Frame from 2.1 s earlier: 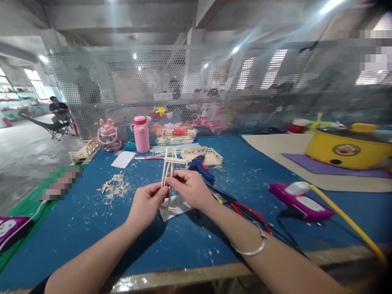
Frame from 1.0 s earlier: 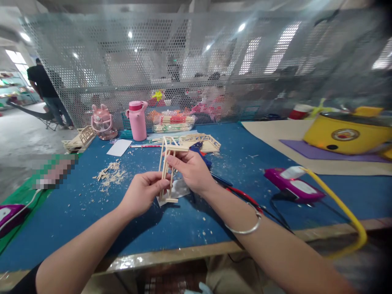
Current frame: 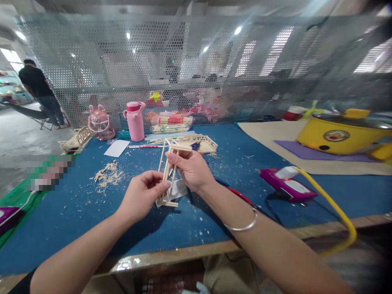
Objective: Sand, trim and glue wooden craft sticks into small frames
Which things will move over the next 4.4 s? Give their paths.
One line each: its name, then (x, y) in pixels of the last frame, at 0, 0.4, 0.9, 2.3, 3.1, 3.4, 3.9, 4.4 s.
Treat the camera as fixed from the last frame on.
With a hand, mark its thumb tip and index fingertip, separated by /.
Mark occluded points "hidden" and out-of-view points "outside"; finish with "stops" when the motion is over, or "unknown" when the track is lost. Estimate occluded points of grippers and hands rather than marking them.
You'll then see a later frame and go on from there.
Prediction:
wooden stick frame: (170, 173) (169, 173) (169, 173) (159, 167) (147, 154) (143, 152) (144, 154) (148, 156)
blue hot glue gun: (195, 147) (195, 147) (195, 147) (195, 147) (195, 147) (191, 147) (194, 146) (214, 125)
left hand: (174, 183)/(169, 181) (171, 182)/(171, 183) (169, 184)/(172, 176) (160, 169)/(160, 170) (151, 159)/(152, 162) (146, 156)/(148, 158) (147, 159)/(148, 161) (152, 163)/(153, 166)
right hand: (167, 154)/(170, 158) (164, 155)/(171, 161) (164, 156)/(170, 160) (188, 152)/(183, 152) (211, 166)/(209, 162) (199, 156)/(203, 155) (199, 156)/(200, 150) (208, 130)/(206, 134)

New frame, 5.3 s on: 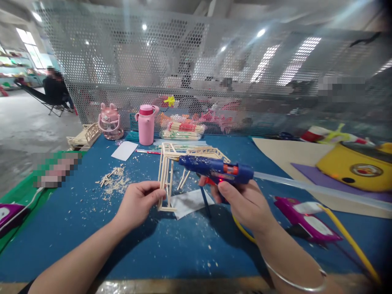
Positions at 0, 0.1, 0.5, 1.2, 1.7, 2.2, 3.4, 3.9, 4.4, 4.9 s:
wooden stick frame: (167, 177) (167, 177) (167, 177) (165, 177) (166, 178) (147, 163) (146, 164) (147, 164) (151, 159) (155, 169)
blue hot glue gun: (217, 170) (217, 170) (216, 170) (224, 168) (213, 171) (209, 182) (182, 198) (185, 196) (201, 187) (210, 192)
left hand: (166, 190)/(169, 196) (167, 190)/(168, 197) (166, 190)/(168, 197) (165, 188)/(166, 195) (167, 189)/(167, 196) (151, 171)/(150, 169) (151, 171)/(151, 170) (152, 172)/(151, 170) (153, 176)/(154, 173) (143, 205)/(146, 205)
right hand: (217, 180)/(203, 183) (216, 181)/(202, 182) (215, 181)/(204, 186) (222, 179)/(210, 183) (212, 181)/(201, 186) (215, 190)/(200, 193) (189, 205)/(179, 201) (191, 203)/(187, 207) (207, 191)/(203, 202) (209, 197)/(199, 201)

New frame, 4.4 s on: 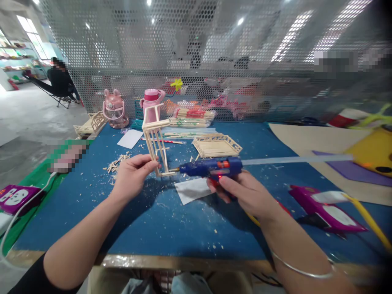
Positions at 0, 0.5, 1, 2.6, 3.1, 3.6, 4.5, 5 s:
wooden stick frame: (157, 145) (161, 154) (165, 185) (170, 171) (172, 173) (166, 160) (174, 170) (170, 170)
blue hot glue gun: (212, 169) (208, 176) (209, 188) (226, 169) (223, 174) (222, 179) (221, 189) (208, 195)
left hand: (159, 162)/(160, 159) (149, 189)/(152, 189) (164, 210)/(167, 208) (168, 181)/(168, 187) (169, 185)/(169, 189) (162, 177)/(164, 180) (151, 175)/(161, 180) (148, 175)/(158, 179)
right hand: (217, 176)/(212, 189) (220, 182)/(207, 187) (223, 194)/(211, 200) (224, 183)/(211, 173) (218, 189)/(210, 167) unknown

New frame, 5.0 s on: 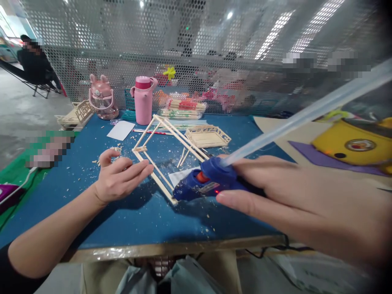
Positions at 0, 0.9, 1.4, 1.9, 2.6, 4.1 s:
wooden stick frame: (165, 159) (165, 156) (166, 156) (169, 145) (177, 160) (175, 157)
blue hot glue gun: (205, 180) (250, 141) (206, 127) (204, 130) (210, 133) (210, 133)
left hand: (143, 166)/(153, 169) (144, 165)/(153, 166) (154, 165)/(154, 174) (159, 151)/(162, 155) (175, 167)/(177, 165) (170, 169)/(171, 167)
right hand: (219, 191)/(205, 177) (262, 145)/(269, 170) (212, 132)/(212, 128) (218, 122)/(213, 121) (171, 168)/(172, 167) (166, 176)/(172, 182)

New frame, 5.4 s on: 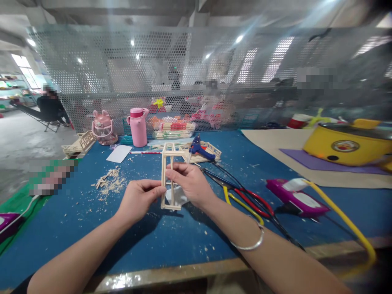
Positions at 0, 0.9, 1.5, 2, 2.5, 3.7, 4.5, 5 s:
wooden stick frame: (171, 177) (166, 176) (151, 165) (148, 175) (148, 175) hidden (150, 168) (150, 170)
left hand: (166, 187)/(168, 186) (166, 186)/(164, 187) (150, 175)/(149, 180) (124, 152)/(126, 149) (125, 177)/(120, 182) unknown
right hand: (165, 170)/(163, 172) (182, 156)/(179, 153) (176, 165)/(176, 162) (180, 173)/(172, 175) (178, 168)/(173, 167) (169, 166)/(158, 155) (167, 176)/(166, 182) (167, 179)/(170, 187)

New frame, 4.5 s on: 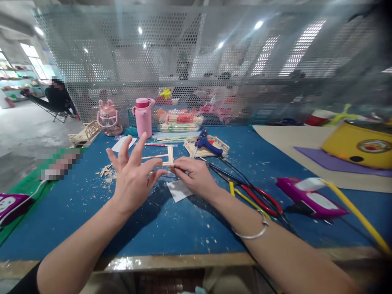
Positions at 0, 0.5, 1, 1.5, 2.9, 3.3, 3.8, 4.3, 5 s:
wooden stick frame: (154, 159) (154, 161) (151, 161) (160, 157) (148, 167) (148, 168) (149, 168) (164, 167) (159, 168)
left hand: (162, 168)/(161, 163) (161, 168)/(160, 167) (145, 169)/(133, 145) (136, 160)/(138, 157) (137, 172)/(142, 171) (137, 172)/(142, 171) (138, 172)/(143, 171) (134, 171)/(137, 171) (135, 171)/(138, 171)
right hand: (172, 167)/(170, 174) (171, 170)/(174, 179) (174, 166)/(178, 176) (178, 163)/(177, 170) (143, 170)/(149, 170) (144, 168)/(146, 172) (145, 168)/(146, 172) (189, 131)/(186, 125) (165, 166)/(164, 170)

